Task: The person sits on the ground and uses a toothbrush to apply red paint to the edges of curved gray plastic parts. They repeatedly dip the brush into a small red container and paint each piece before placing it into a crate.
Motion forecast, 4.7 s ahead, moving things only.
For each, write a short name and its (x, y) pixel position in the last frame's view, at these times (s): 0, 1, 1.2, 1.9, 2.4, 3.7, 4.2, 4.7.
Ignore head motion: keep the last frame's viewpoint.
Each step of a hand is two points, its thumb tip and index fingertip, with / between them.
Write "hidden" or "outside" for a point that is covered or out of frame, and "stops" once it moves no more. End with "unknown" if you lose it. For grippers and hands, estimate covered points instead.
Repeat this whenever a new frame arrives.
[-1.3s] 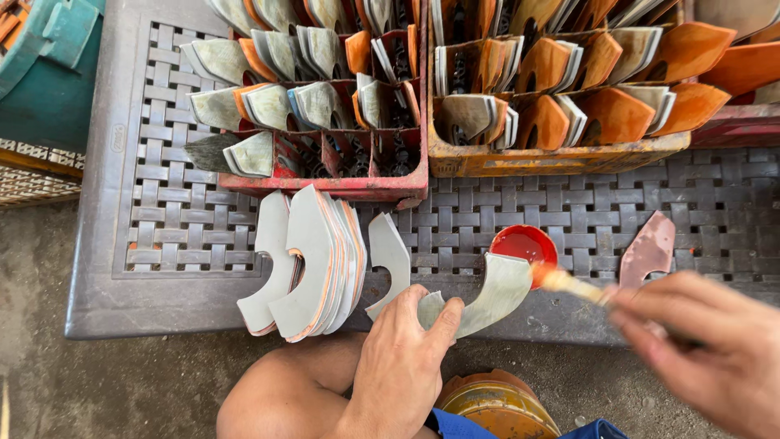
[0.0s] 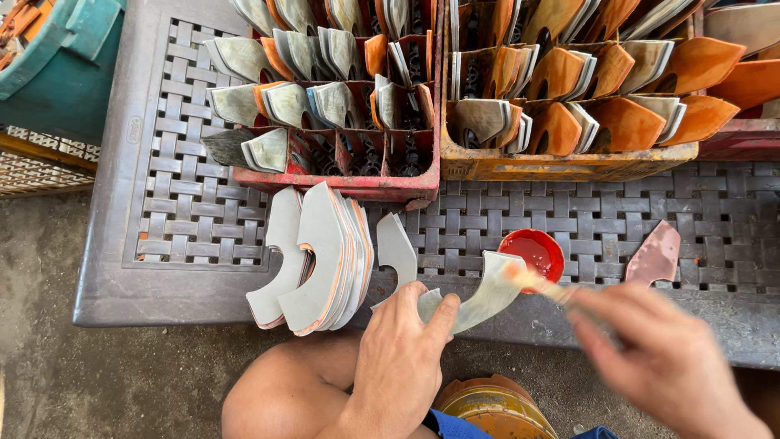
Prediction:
orange and green toothbrush: (555, 291) (597, 259) (649, 268) (474, 435) (373, 244) (296, 182) (444, 234) (523, 370)
curved gray plastic piece: (490, 299) (485, 293) (484, 305) (491, 315) (387, 141) (349, 143) (336, 139) (336, 139)
left hand: (444, 335)/(449, 294) (445, 333)/(449, 266) (489, 350)/(500, 317) (479, 321)/(496, 343) (355, 331)/(415, 297) (439, 424)/(460, 403) outside/(470, 401) (475, 369)/(473, 354)
right hand: (570, 323)/(567, 295) (600, 280)/(635, 242) (610, 314)/(651, 242) (534, 412)/(484, 375) (369, 228)/(319, 175) (337, 186)/(297, 124) (444, 229)/(447, 162) (537, 339)/(542, 330)

